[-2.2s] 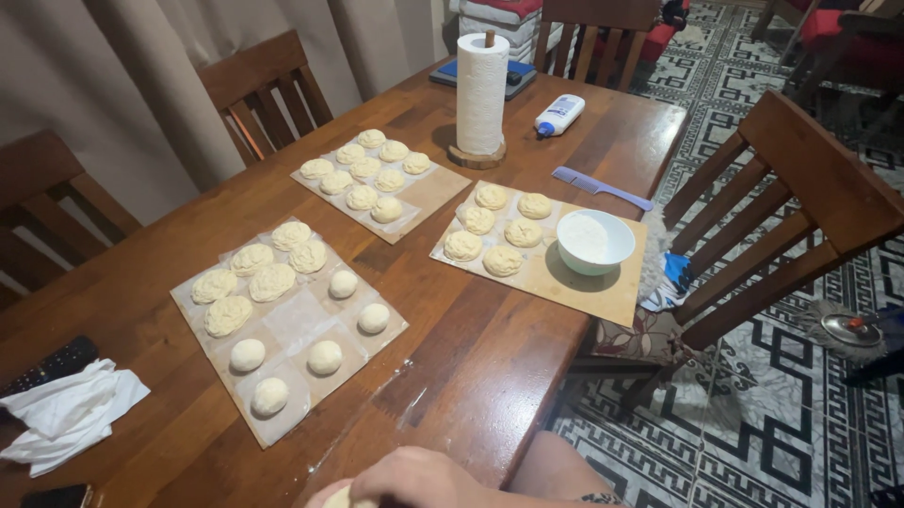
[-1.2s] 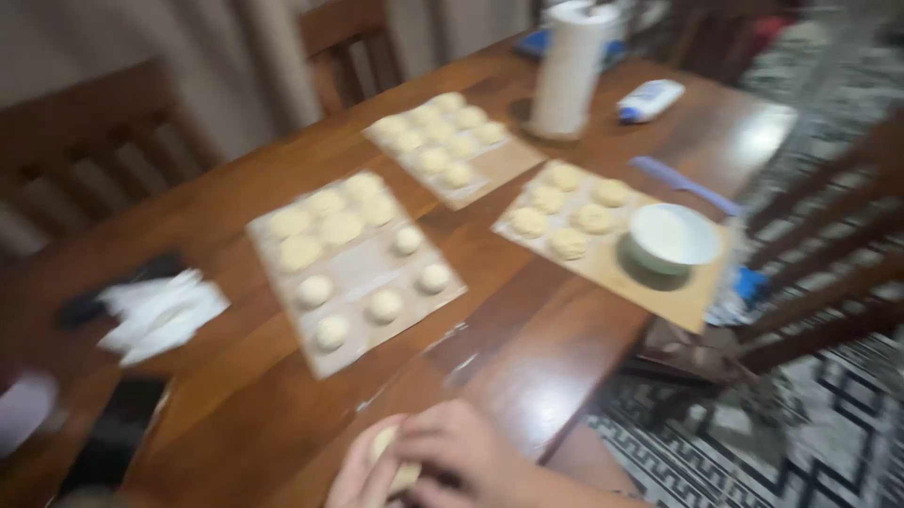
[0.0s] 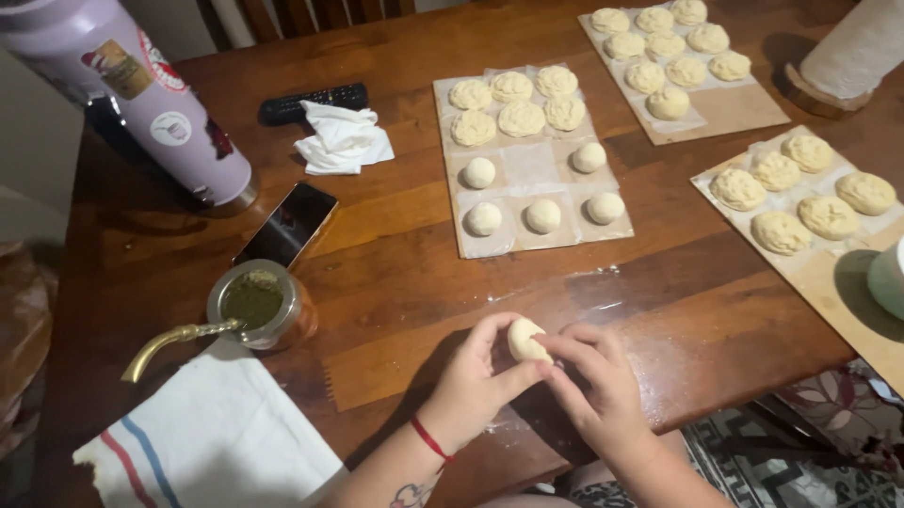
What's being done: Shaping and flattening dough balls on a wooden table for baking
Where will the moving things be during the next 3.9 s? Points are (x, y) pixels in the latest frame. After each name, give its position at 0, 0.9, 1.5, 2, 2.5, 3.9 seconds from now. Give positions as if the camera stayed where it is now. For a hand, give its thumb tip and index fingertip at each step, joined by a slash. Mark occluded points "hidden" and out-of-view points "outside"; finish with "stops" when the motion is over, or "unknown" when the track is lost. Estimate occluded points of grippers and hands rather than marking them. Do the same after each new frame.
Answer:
smooth dough ball: (527, 340) (530, 371) (526, 376) (520, 375) (506, 361) (588, 351)
left hand: (546, 367)/(529, 324) (529, 340)/(540, 340) (532, 344)/(544, 359) (526, 345)/(542, 356) (512, 333)/(529, 351) (474, 367)/(489, 276)
right hand: (548, 369)/(546, 339) (534, 397)/(544, 353) (542, 390)/(559, 352) (537, 391)/(553, 358) (546, 379)/(554, 346) (595, 377)/(591, 331)

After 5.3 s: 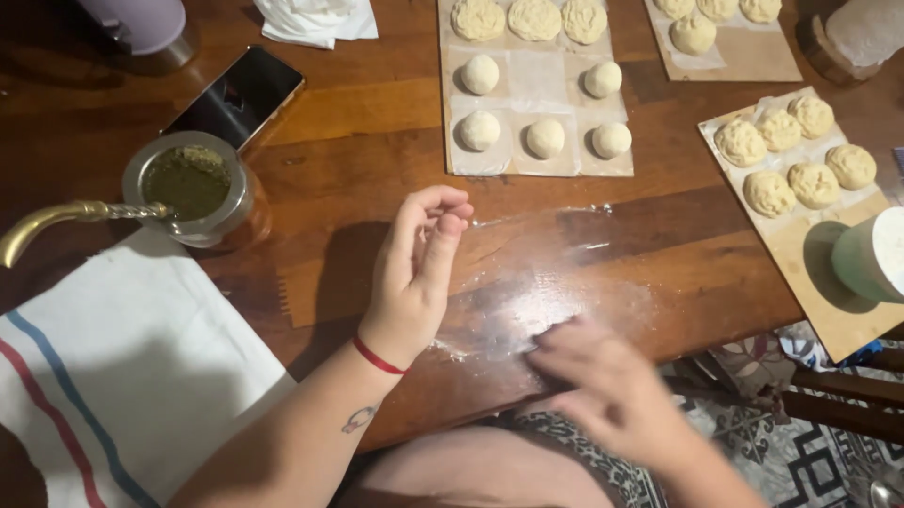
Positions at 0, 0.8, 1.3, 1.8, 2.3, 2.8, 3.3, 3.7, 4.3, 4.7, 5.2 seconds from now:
smooth dough ball: hidden hidden hidden hidden hidden (508, 319) (521, 284) (518, 302) (514, 333) (501, 319) (521, 326)
left hand: (448, 220)/(462, 200) (453, 218)/(464, 200) (436, 214)/(449, 192) (379, 184)/(403, 166) (370, 190)/(393, 164) (369, 194)/(410, 178) (375, 187)/(413, 171) (407, 201)/(444, 188) (431, 217)/(467, 209) (433, 219)/(467, 211) (511, 313)/(532, 277)
right hand: (550, 395)/(533, 347) (449, 337)/(441, 289) (398, 374)/(391, 330) (366, 382)/(367, 340) (471, 333)/(467, 275) (532, 347)/(516, 307) (519, 294)/(507, 254) (441, 312)/(439, 257) (553, 361)/(565, 313) (507, 346)/(521, 292) (665, 327)/(676, 298)

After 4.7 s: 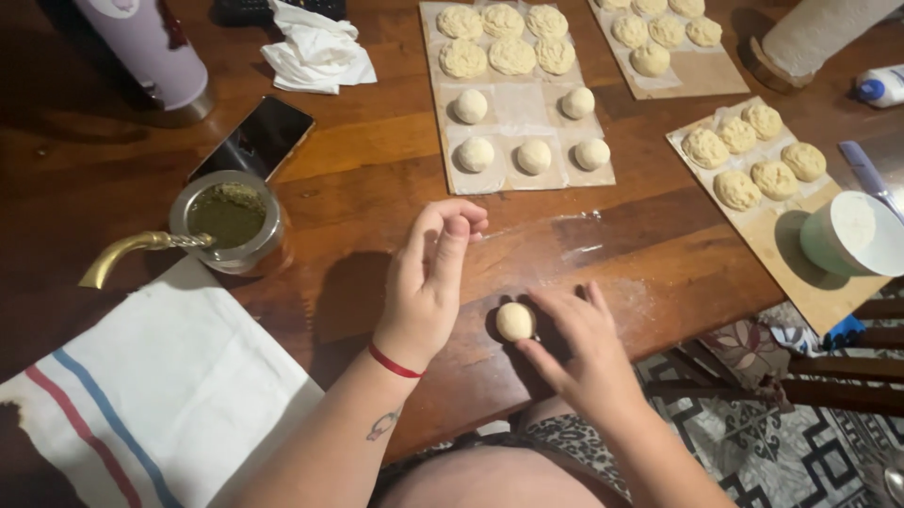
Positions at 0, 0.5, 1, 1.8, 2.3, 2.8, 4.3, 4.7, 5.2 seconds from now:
smooth dough ball: (514, 322) (535, 323) (506, 310) (506, 310) (506, 310) (506, 310) (506, 310) (501, 304) (525, 305)
pale green bowl of flour: (852, 236) (852, 236) (856, 238) (673, 268) (638, 233) (669, 233) (718, 212) stops
left hand: (457, 224)/(481, 218) (525, 311)/(540, 276) (529, 371)/(521, 313) (508, 261)/(487, 239) (490, 235)/(475, 217) (490, 235)/(476, 217) (491, 235)/(478, 218) (493, 237)/(480, 222) (500, 239)/(486, 224)
right hand: (522, 345)/(530, 294) (664, 314)/(669, 288) (892, 262)/(873, 274) (741, 245)/(727, 206) (712, 200)/(684, 175) (752, 202)/(721, 176) (767, 238)/(799, 220) (497, 333)/(506, 284) (547, 332)/(532, 291)

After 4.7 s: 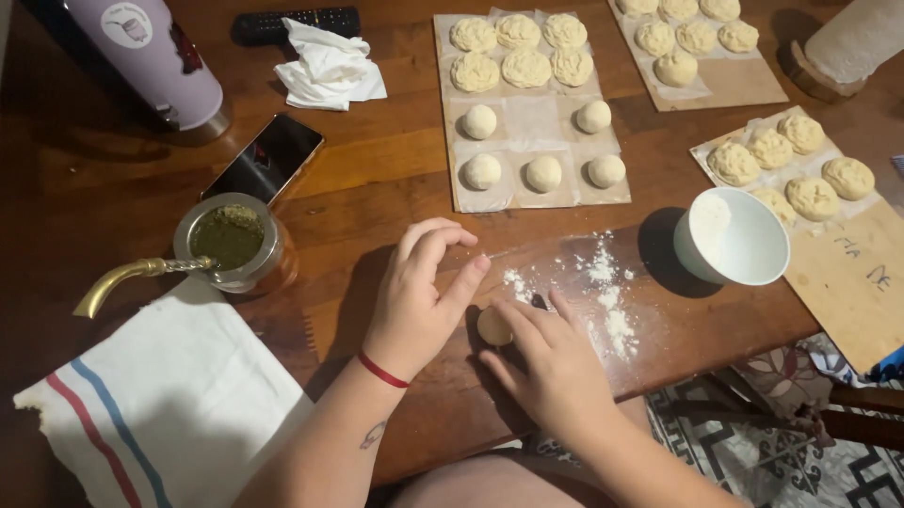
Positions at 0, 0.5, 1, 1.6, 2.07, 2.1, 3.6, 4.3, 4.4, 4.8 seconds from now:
smooth dough ball: (494, 325) (520, 327) (545, 329) (563, 319) (565, 313) (566, 313) (548, 116) (536, 115) stops
left hand: (481, 261)/(470, 244) (487, 263)/(475, 246) (496, 277)/(486, 254) (512, 289)/(500, 268) (516, 292)/(507, 281) (516, 292)/(506, 281) (513, 282)/(505, 268) (519, 284)/(508, 272) (520, 283)/(507, 272) (525, 288)/(509, 276)
right hand: (490, 354)/(499, 305) (541, 356)/(526, 313) (556, 338)/(549, 311) (563, 335)/(552, 296) (560, 328)/(553, 295) (569, 322)/(562, 291) (544, 132)/(545, 104) (585, 61)/(577, 40) (599, 51)/(584, 36) (558, 46)/(573, 49)

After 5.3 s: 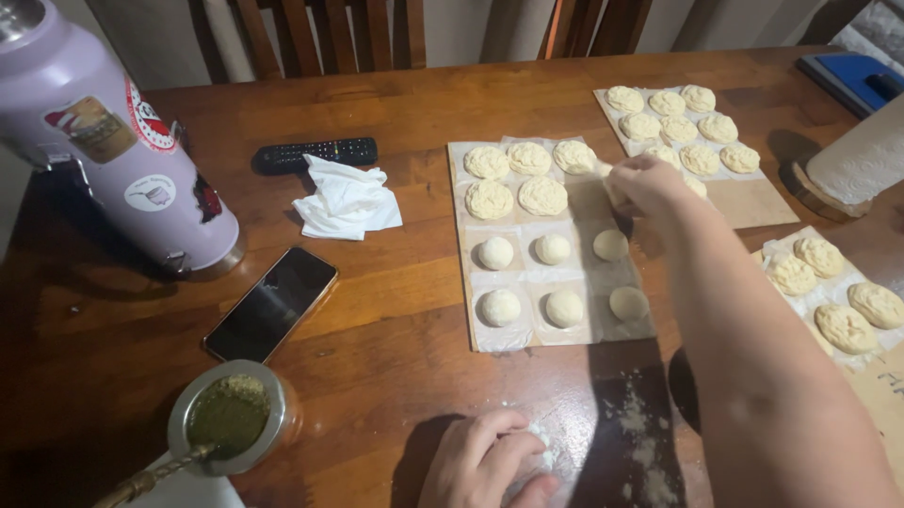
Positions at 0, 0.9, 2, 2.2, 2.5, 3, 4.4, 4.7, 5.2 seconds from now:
flat dough disc: (614, 189) (556, 447) outside outside outside outside outside outside (608, 501)
clear plastic square: hidden (536, 440) outside outside outside outside (453, 498) outside (454, 499)
left hand: (558, 473)/(538, 452) (524, 471)/(521, 473) outside outside outside outside outside outside outside
right hand: (619, 183)/(608, 177) (573, 449)/(558, 411) outside/(571, 496) outside outside/(464, 506) outside/(461, 469) outside outside/(548, 469) outside/(603, 500)

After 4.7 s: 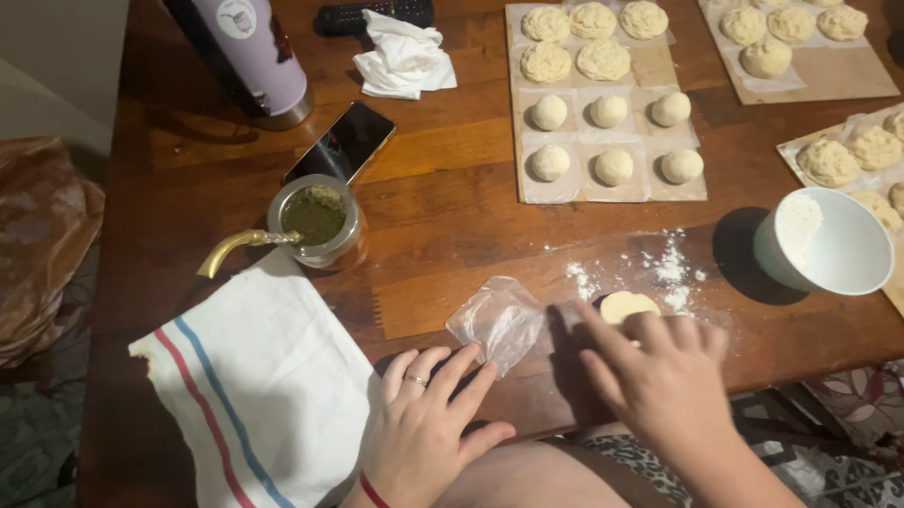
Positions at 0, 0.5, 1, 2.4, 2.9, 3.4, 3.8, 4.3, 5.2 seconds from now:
flat dough disc: (629, 312) (635, 319) (657, 321) (635, 314) (635, 314) (635, 314) (635, 314) (635, 314) hidden
flat dough disc: (603, 61) (603, 61) (603, 61) (623, 48) (608, 46) (625, 16) (630, 156) (544, 289) (506, 333)
clear plastic square: (497, 323) (498, 321) (518, 299) (654, 66) stops
clear plastic square: hidden hidden hidden hidden hidden (605, 22) (602, 168) (522, 288) (535, 286)
left hand: (516, 424)/(491, 369) (512, 407)/(496, 367) (514, 330)/(512, 331) (627, 57)/(614, 40) (602, 60)/(592, 25) outside (593, 123)/(603, 122) (505, 290)/(507, 284) (487, 338)/(477, 301)
right hand: (587, 361)/(582, 300) (643, 364)/(631, 328) (649, 351)/(660, 334) unknown

